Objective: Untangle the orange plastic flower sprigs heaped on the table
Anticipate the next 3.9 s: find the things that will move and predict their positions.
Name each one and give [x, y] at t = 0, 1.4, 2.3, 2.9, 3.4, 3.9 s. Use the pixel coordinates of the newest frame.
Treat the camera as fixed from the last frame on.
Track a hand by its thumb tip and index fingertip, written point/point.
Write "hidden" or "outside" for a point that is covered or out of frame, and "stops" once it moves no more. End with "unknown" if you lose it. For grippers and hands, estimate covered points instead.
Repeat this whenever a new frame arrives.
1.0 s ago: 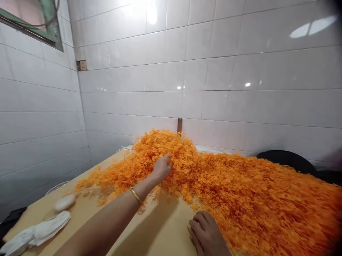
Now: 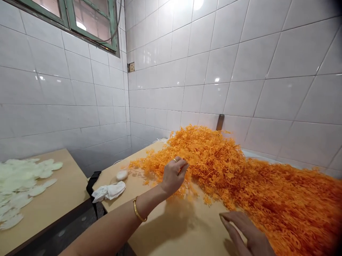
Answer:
long-stemmed orange plastic flower sprig: hidden [250, 187] [258, 246] outside hidden hidden
right hand: [226, 223]/[221, 220] outside unknown

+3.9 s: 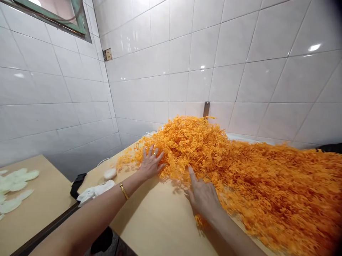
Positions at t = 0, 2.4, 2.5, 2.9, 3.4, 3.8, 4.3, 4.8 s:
branching orange plastic flower sprig: hidden outside outside hidden [309, 204] [242, 198] [201, 182] [191, 178]
left hand: [165, 164]/[164, 153] [175, 176]/[170, 173] [186, 194]/[182, 178] outside/[295, 218] [242, 191]/[240, 198] [228, 169]/[232, 181] [208, 163]/[211, 166] [191, 147]/[199, 153]
right hand: [192, 188]/[190, 168] outside outside outside outside [259, 170]/[247, 173] [220, 202]/[217, 187] [227, 207]/[224, 198]

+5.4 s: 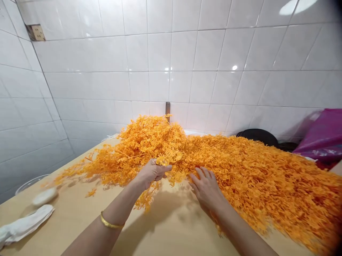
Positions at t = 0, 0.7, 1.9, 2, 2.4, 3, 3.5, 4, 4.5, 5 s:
branching orange plastic flower sprig: [159, 171] [174, 186] [175, 192] [175, 192] [177, 191] [173, 189] [178, 193] [173, 190] [175, 191] [171, 194]
left hand: [174, 168]/[162, 171] [185, 179]/[179, 180] [186, 180]/[184, 184] [188, 181]/[188, 185] [188, 180]/[190, 182] [182, 172]/[179, 176] [188, 177]/[187, 183] [179, 170]/[178, 175] [182, 173]/[181, 180] [186, 180]/[188, 181]
right hand: [194, 180]/[191, 175] [191, 171]/[189, 170] [185, 180]/[184, 178] [190, 174]/[187, 176] [189, 172]/[186, 176] [207, 161]/[207, 158] [193, 172]/[195, 176] [224, 159]/[228, 162] [190, 171]/[191, 177] [189, 173]/[189, 173]

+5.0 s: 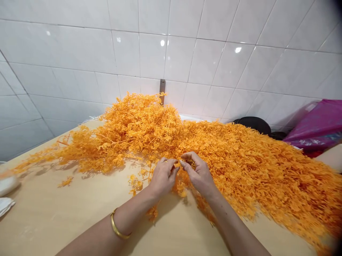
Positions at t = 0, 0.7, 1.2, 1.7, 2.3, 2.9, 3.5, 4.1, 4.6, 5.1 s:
branching orange plastic flower sprig: [162, 183] [161, 179] [164, 183] [162, 181] [157, 178] [170, 158] [170, 159] [170, 165] [169, 165] [172, 163]
left hand: [179, 168]/[180, 169] [174, 161]/[174, 167] [180, 167]/[177, 176] [174, 162]/[172, 171] [168, 153]/[165, 163] [185, 127]/[182, 130] [186, 134]/[180, 142] [191, 136]/[187, 145] [170, 131]/[177, 134] [185, 133]/[182, 137]
right hand: [183, 162]/[183, 161] [197, 151]/[192, 153] [187, 156]/[192, 169] [186, 157]/[183, 159] [209, 148]/[209, 148] [195, 126]/[192, 126] [203, 128]/[204, 130] [195, 129]/[195, 136] [203, 130]/[204, 127] [185, 135]/[185, 142]

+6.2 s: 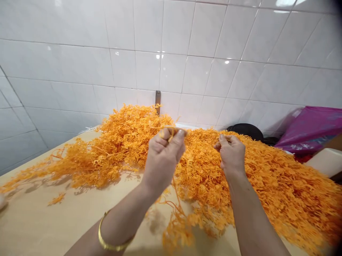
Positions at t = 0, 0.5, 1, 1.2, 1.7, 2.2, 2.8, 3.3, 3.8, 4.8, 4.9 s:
branching orange plastic flower sprig: [177, 189] [153, 177] [160, 175] [163, 174] [168, 175] [167, 177] [166, 179] [165, 178] [168, 181] [162, 180] [158, 183]
left hand: [186, 133]/[183, 140] [157, 120]/[161, 122] [160, 127]/[139, 112] [163, 127]/[160, 111] [183, 153]/[187, 152] [183, 155]/[180, 161] [187, 161]/[180, 163] [183, 151]/[179, 153] [191, 158]/[186, 162] [187, 159]/[176, 162] [184, 164]/[175, 166]
right hand: [216, 134]/[217, 137] [181, 161]/[177, 138] [187, 143]/[184, 154] [188, 141]/[185, 152] [195, 138]/[193, 147] [184, 147]/[185, 155] [185, 143]/[189, 152] [207, 139]/[205, 143] [194, 139]/[195, 149] [198, 137]/[196, 144] [217, 138]/[215, 144]

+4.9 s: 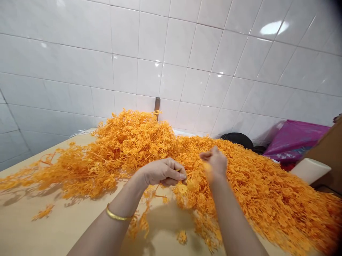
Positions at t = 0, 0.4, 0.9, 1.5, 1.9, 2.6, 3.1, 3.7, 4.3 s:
branching orange plastic flower sprig: [161, 193] [162, 183] [169, 188] [170, 192] [171, 194] [168, 195] [175, 192] [170, 191] [171, 192]
left hand: [188, 173]/[178, 175] [177, 153]/[172, 156] [185, 163]/[180, 163] [182, 160]/[177, 162] [180, 155]/[179, 161] [177, 156]/[172, 162] [180, 153]/[177, 160] [186, 156]/[184, 164] [185, 160]/[179, 166]
right hand: [215, 148]/[213, 153] [205, 144]/[202, 147] [186, 151]/[188, 158] [179, 156]/[182, 164] [183, 153]/[182, 163] [176, 157]/[182, 166] [188, 149]/[187, 160] [193, 149]/[193, 158] [186, 155]/[189, 161]

